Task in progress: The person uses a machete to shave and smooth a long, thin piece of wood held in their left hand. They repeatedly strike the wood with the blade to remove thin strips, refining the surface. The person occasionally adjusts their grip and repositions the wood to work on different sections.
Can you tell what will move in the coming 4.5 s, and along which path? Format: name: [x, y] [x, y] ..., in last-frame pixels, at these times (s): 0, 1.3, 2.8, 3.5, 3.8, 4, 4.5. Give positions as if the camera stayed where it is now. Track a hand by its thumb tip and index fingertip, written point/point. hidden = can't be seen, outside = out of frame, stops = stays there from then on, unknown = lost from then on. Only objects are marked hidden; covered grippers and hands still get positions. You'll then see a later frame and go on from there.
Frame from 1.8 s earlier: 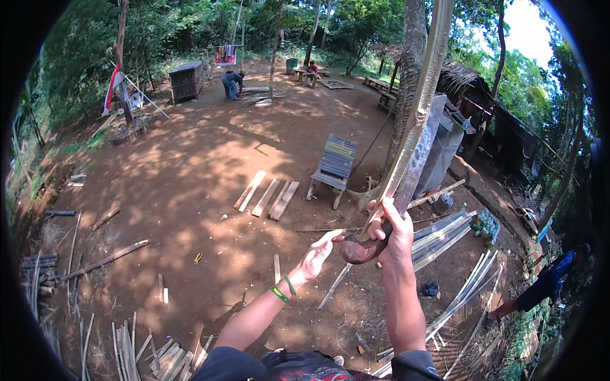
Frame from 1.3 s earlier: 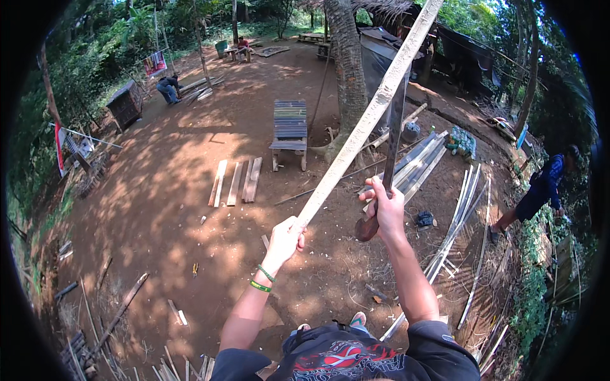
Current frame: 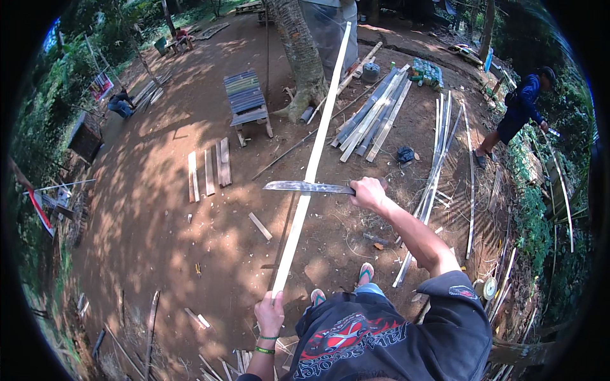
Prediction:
long pale bamboo strip: [307, 195] [341, 209] [315, 204] [311, 186] [299, 208] [285, 209] [267, 196]
machete with curved wooden handle: [322, 188] [369, 139] [309, 164] [330, 213] [319, 206] [302, 197] [287, 228]
left hand: [279, 291]/[275, 296] [278, 339]/[276, 340] [293, 254]/[307, 256] [301, 245]/[305, 254] [297, 242]/[301, 250] [287, 239]/[291, 245] [273, 253]/[275, 255]
right hand: [349, 203]/[354, 199] [381, 164]/[385, 164] [311, 208]/[316, 208] [365, 210]/[370, 207] [355, 203]/[359, 198] [341, 210]/[348, 206] [321, 210]/[326, 205]

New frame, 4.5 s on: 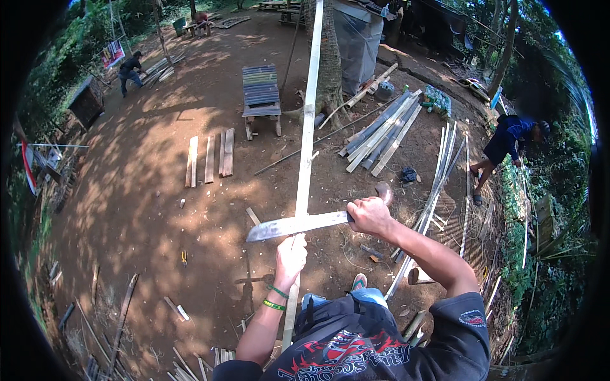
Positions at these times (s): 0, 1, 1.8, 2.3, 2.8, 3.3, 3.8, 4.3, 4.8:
long pale bamboo strip: [304, 186] [312, 207] [341, 199] [345, 210] [358, 194] [363, 183] [360, 189] [352, 191] [363, 191]
machete with curved wooden handle: [316, 222] [318, 188] [365, 148] [367, 139] [369, 135] [364, 197] [417, 106] [383, 168] [374, 159]
left hand: [301, 246]/[303, 249] [289, 273]/[291, 280] [307, 283]/[302, 291] [308, 283]/[307, 291] [357, 196]/[361, 201] [362, 208]/[354, 216] [356, 216]/[352, 225] [351, 211]/[349, 220] [359, 217]/[355, 227]
right hand: [354, 209]/[360, 204] [346, 207]/[352, 207] [385, 175]/[392, 172] [366, 171]/[365, 172] [377, 172]/[377, 172] [393, 194]/[397, 186] [430, 127]/[432, 128] [398, 189]/[398, 186] [399, 174]/[403, 170]

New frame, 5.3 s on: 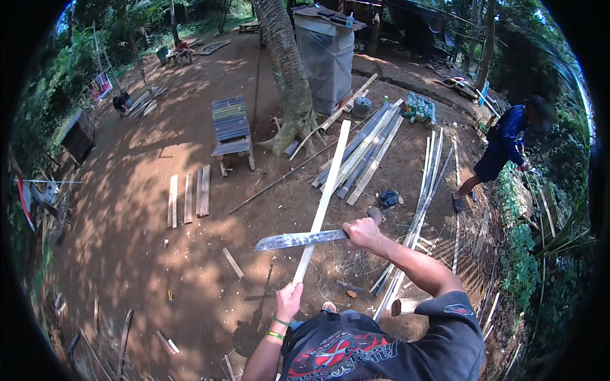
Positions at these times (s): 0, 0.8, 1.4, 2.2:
long pale bamboo strip: [307, 255] [297, 255] [310, 202] [282, 193]
machete with curved wooden handle: [315, 237] [436, 202] [341, 248] [271, 185]
left hand: [301, 285]/[298, 292] [289, 292]/[286, 299] [311, 209]/[307, 215] [237, 314]/[240, 319]
right hand: [351, 230]/[354, 226] [430, 216]/[430, 220] [334, 261]/[329, 261] [273, 180]/[267, 192]

